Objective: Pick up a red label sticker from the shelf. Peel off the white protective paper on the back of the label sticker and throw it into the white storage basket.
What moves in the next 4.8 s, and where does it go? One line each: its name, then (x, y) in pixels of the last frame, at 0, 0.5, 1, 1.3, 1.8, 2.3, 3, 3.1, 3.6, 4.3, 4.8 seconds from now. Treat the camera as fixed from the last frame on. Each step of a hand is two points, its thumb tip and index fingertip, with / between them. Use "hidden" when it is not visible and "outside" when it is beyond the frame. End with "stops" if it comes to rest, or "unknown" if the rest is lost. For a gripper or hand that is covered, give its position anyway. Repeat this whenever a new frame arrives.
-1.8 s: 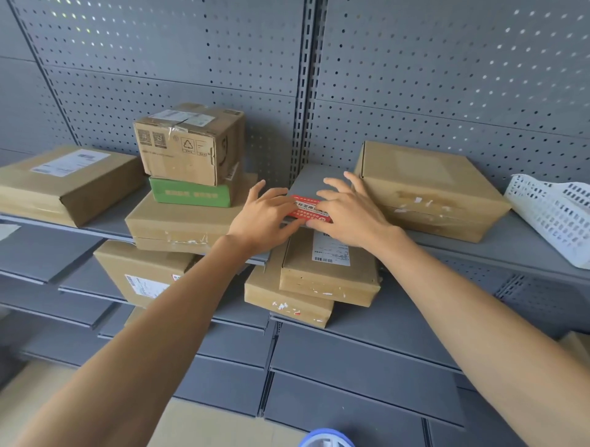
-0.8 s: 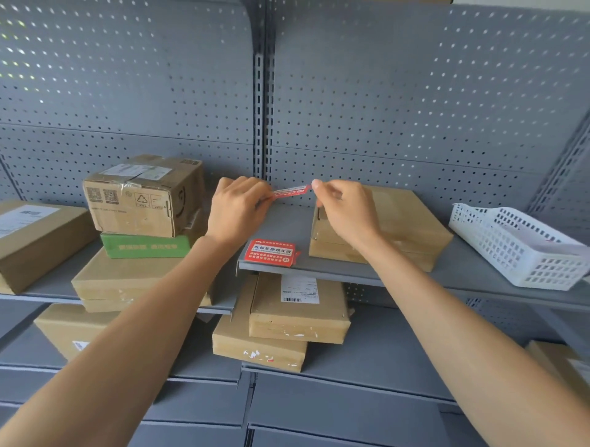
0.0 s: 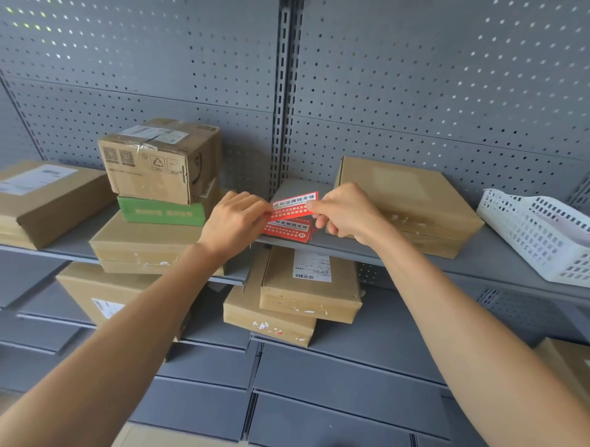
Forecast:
red and white label sticker: (294, 206) (311, 198) (350, 158) (396, 139) (436, 135) (455, 127) (453, 162) (453, 162) (438, 129) (380, 111) (480, 134)
white backing paper with red edge: hidden hidden hidden hidden hidden hidden hidden hidden (453, 138) (478, 143) outside
left hand: (270, 219)/(265, 210) (270, 232)/(269, 227) (331, 150)/(321, 175) (375, 134)/(372, 155) (413, 126)/(409, 133) (464, 148)/(458, 145) (453, 143)/(459, 149) (452, 144)/(459, 151) (412, 127)/(421, 137) (357, 109)/(367, 115) (454, 127)/(464, 135)
right hand: (309, 204)/(315, 219) (331, 200)/(329, 207) (373, 164)/(369, 169) (435, 165)/(427, 163) (473, 165)/(463, 169) (474, 150)/(462, 155) (465, 152)/(455, 155) (463, 151)/(456, 154) (475, 160)/(471, 159) (499, 166)/(494, 161) outside

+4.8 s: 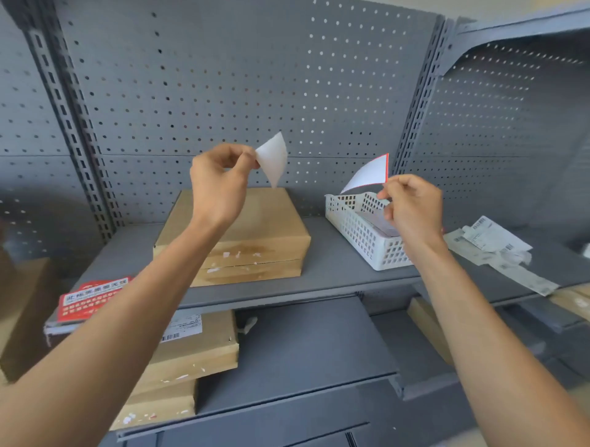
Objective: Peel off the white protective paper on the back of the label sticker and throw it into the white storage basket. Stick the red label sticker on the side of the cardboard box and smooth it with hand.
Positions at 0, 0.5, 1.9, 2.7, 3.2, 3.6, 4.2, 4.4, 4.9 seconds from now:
red and white label sticker: (272, 159) (332, 171) hidden (201, 199) (221, 252) (235, 271) (236, 268) stops
white backing paper with red edge: (370, 174) (401, 203) (389, 225) stops
left hand: (247, 155)/(259, 161) (307, 165)/(318, 171) (283, 190)/(281, 199) (158, 199)/(164, 206) (183, 258)/(187, 258) (200, 280)/(202, 282) (201, 278)/(205, 281) (201, 276)/(205, 280) (203, 271)/(208, 281)
right hand: (391, 188)/(382, 186) (417, 214)/(407, 219) (293, 178)/(294, 205) (233, 198)/(234, 212) (253, 253)/(250, 263) (262, 274)/(258, 282) (264, 268)/(260, 275) stops

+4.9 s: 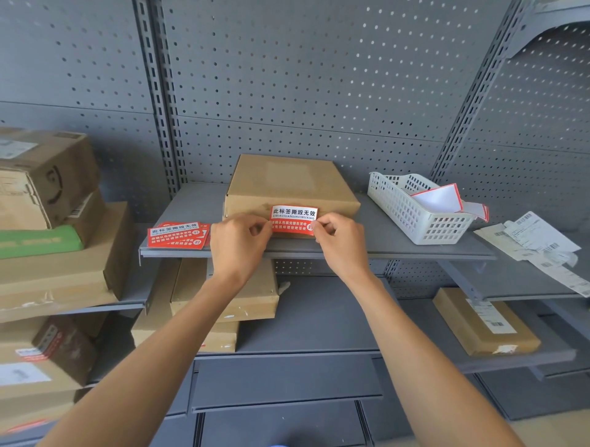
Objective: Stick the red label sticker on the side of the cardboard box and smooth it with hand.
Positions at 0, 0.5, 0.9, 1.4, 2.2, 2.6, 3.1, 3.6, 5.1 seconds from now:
red and white label sticker: (293, 220) (294, 219) (292, 221) (293, 220) (306, 169) (308, 173) (302, 174) (298, 167) (293, 164)
flat brown cardboard box: (290, 192) (290, 192) (290, 192) (285, 192) (303, 166) (304, 170) (300, 172) (295, 166) (290, 164)
left hand: (265, 221)/(268, 230) (264, 218)/(267, 228) (258, 218)/(255, 218) (277, 207)/(263, 194) (298, 148)/(282, 141) (292, 148)/(282, 138) (265, 146)/(275, 139) (294, 156)/(272, 130) (272, 168)/(263, 126)
right hand: (316, 224)/(313, 232) (312, 221)/(317, 236) (316, 216)/(328, 224) (310, 212)/(332, 196) (317, 145)/(344, 144) (322, 152)/(344, 151) (333, 155)/(337, 149) (308, 155)/(335, 136) (321, 173)/(337, 126)

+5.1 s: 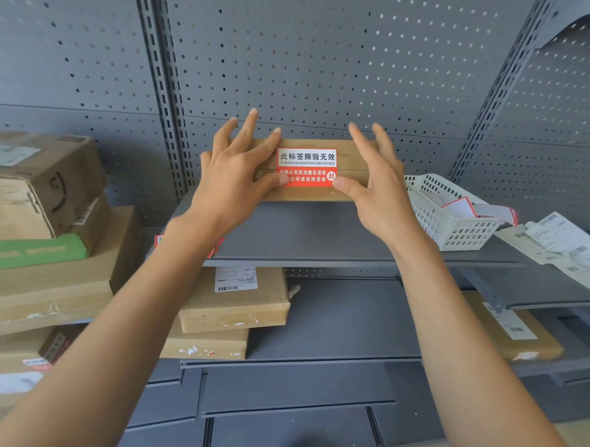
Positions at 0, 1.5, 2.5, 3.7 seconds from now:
red and white label sticker: (307, 168) (309, 176) (306, 180) (295, 224)
flat brown cardboard box: (307, 170) (309, 177) (306, 181) (292, 203)
left hand: (285, 172)/(275, 127) (286, 147)/(286, 139) (282, 177)/(273, 146) (269, 234)/(261, 197)
right hand: (337, 178)/(355, 126) (328, 153)/(339, 147) (323, 178)/(347, 145) (322, 236)/(331, 194)

